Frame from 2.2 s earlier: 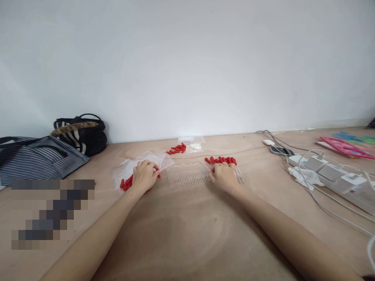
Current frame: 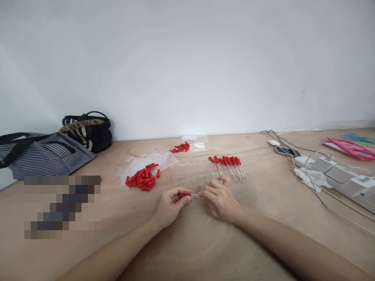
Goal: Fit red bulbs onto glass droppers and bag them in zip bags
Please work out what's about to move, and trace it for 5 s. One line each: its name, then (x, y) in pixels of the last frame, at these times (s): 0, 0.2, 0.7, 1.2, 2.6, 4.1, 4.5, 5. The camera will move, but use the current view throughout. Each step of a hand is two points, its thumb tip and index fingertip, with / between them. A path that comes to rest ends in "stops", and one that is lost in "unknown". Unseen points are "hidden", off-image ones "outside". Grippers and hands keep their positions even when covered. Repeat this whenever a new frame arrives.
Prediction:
red rubber bulb: (185, 195) (184, 197) (185, 197) (190, 189) (212, 159) stops
glass dropper tube: (199, 196) (198, 197) (199, 197) (202, 189) (217, 169) hidden hidden hidden
red rubber bulb: (158, 173) (158, 173) (158, 173) (158, 173) (160, 171) (179, 194) (179, 189) (179, 188)
glass dropper tube: hidden hidden hidden hidden (211, 170) (201, 190) (199, 186) (195, 189)
left hand: (192, 198)/(191, 195) (192, 200)/(192, 196) (189, 200)/(192, 197) (188, 197)/(190, 185) (160, 173)/(156, 173) (181, 195)/(182, 197) (181, 191)/(182, 185) (182, 190)/(184, 187)
right hand: (205, 195)/(203, 200) (204, 196)/(201, 200) (203, 195)/(201, 199) (206, 188)/(207, 192) (214, 174)/(217, 178) (208, 191)/(212, 185) (206, 185)/(207, 188) (200, 190)/(197, 193)

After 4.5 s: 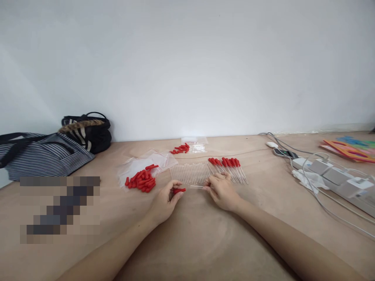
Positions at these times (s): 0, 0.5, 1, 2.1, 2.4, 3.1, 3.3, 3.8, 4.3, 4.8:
red rubber bulb: (179, 190) (180, 189) (179, 193) (182, 199) (217, 157) (217, 161) hidden hidden hidden hidden
glass dropper tube: (199, 187) (195, 191) (194, 194) (196, 197) (224, 166) hidden hidden hidden hidden hidden
red rubber bulb: hidden hidden hidden hidden hidden hidden hidden (147, 168) (174, 177) (186, 201)
glass dropper tube: hidden hidden hidden hidden hidden hidden hidden (210, 172) (212, 179) (204, 195)
left hand: (181, 192)/(182, 186) (183, 191)/(185, 188) (184, 195)/(185, 192) (187, 199)/(190, 188) (174, 187)/(175, 182) (161, 179)/(157, 181) (160, 183)/(153, 178) (152, 169)/(152, 167) (171, 177)/(173, 179) (189, 202)/(191, 205)
right hand: (206, 186)/(207, 190) (201, 191)/(197, 194) (202, 197)/(196, 198) (202, 196)/(200, 199) (226, 167)/(224, 171) (219, 169)/(220, 172) (214, 169)/(216, 173) (214, 169)/(213, 172) (215, 179)/(215, 182) (211, 195)/(213, 195)

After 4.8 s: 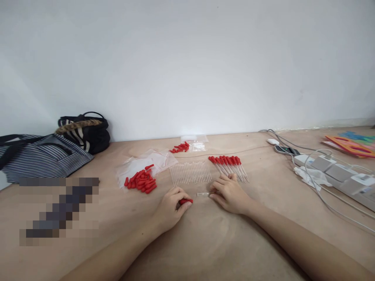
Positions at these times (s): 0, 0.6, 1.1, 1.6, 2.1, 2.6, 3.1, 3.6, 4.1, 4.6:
red rubber bulb: (186, 201) (185, 197) (185, 195) (183, 189) (183, 188) (181, 193) (185, 200) (184, 204) (185, 200) (185, 200)
glass dropper tube: (204, 194) (200, 184) (200, 186) (196, 188) (196, 189) (196, 193) (199, 198) (198, 201) (200, 199) (199, 198)
left hand: (189, 202)/(191, 204) (188, 199)/(189, 197) (188, 198)/(190, 196) (186, 192)/(185, 188) (185, 191)/(186, 188) (186, 194)/(188, 191) (190, 202)/(193, 199) stops
right hand: (211, 195)/(213, 194) (206, 191)/(205, 184) (206, 185)/(208, 185) (204, 190)/(197, 190) (204, 192)/(194, 188) (205, 196)/(195, 194) (214, 198)/(203, 201) (207, 200)/(196, 202) (207, 197)/(201, 200) (206, 198)/(199, 201)

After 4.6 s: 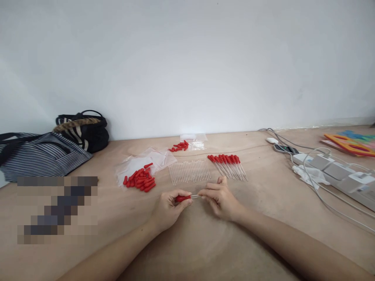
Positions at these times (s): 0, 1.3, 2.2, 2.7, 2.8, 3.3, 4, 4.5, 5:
red rubber bulb: (183, 198) (211, 158) (206, 161) stops
glass dropper tube: (198, 196) (219, 167) (216, 169) (214, 171) stops
red rubber bulb: hidden hidden hidden hidden hidden hidden (142, 179) (188, 200) (185, 192)
glass dropper tube: hidden hidden hidden (207, 168) (209, 172) (208, 181) (208, 181) (204, 189) (200, 191)
left hand: (190, 201)/(191, 198) (181, 190)/(182, 181) (158, 184)/(153, 181) (152, 183)/(149, 180) (153, 186)/(148, 184) (148, 185)/(147, 186) (152, 187)/(151, 188) (191, 201)/(195, 197) (189, 194)/(190, 193)
right hand: (205, 196)/(198, 199) (222, 168)/(222, 174) (209, 167)/(211, 171) (210, 169)/(212, 173) (212, 176)/(215, 181) (215, 185)/(210, 186) (215, 186)/(212, 188) (213, 189)/(207, 188) (209, 193)/(201, 193)

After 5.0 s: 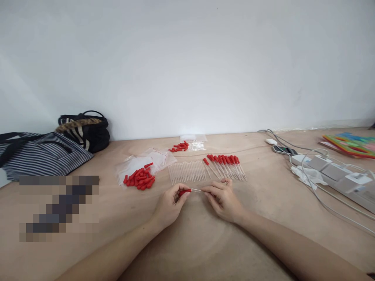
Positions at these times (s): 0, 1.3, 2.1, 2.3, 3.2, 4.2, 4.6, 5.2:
red rubber bulb: (185, 191) (185, 201) (236, 160) stops
glass dropper tube: (199, 190) (198, 199) (241, 170) (241, 170) (243, 172) stops
red rubber bulb: hidden hidden hidden hidden (148, 174) (191, 196) (187, 191) (185, 192)
glass dropper tube: hidden hidden hidden hidden (206, 171) (204, 193) (200, 190) (199, 193)
left hand: (188, 194)/(190, 193) (193, 202)/(194, 200) (171, 188)/(171, 186) (164, 184)/(163, 183) (154, 181)/(150, 184) (192, 197)/(193, 198) (190, 194)/(190, 192) (189, 193)/(192, 190)
right hand: (208, 193)/(201, 193) (210, 200)/(197, 200) (236, 165)/(235, 168) (235, 166)/(235, 169) (210, 169)/(210, 171) (210, 191)/(212, 193) (207, 190)/(202, 191) (207, 195)/(198, 194)

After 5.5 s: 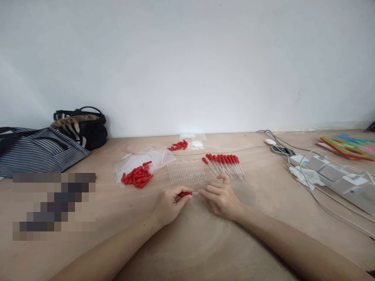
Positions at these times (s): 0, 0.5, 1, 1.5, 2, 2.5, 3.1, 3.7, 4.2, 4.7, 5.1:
red rubber bulb: (185, 194) (184, 193) (184, 195) (206, 159) stops
glass dropper tube: (198, 194) (198, 193) (199, 194) (211, 168) stops
red rubber bulb: hidden hidden hidden hidden hidden (146, 172) (187, 192) (184, 191) (183, 190) (185, 194) (186, 197)
glass dropper tube: hidden hidden hidden hidden hidden (200, 169) (203, 185) (199, 192) (197, 193) (198, 194) (199, 196)
left hand: (189, 196)/(193, 192) (189, 196)/(190, 185) (191, 196)/(192, 192) (162, 179)/(161, 176) (153, 180)/(151, 176) (150, 178)/(147, 178) (188, 195)/(192, 192) (187, 191)/(188, 193) (187, 192)/(187, 189) (189, 197)/(190, 194) (190, 199)/(192, 197)
right hand: (208, 193)/(197, 194) (204, 191)/(198, 192) (202, 192)/(200, 194) (212, 167)/(214, 171) (208, 164)/(212, 165) (201, 168)/(205, 170) (211, 187)/(205, 187) (206, 193)/(201, 195) (205, 198)/(198, 199) (210, 196)/(200, 196) (210, 194)/(201, 197)

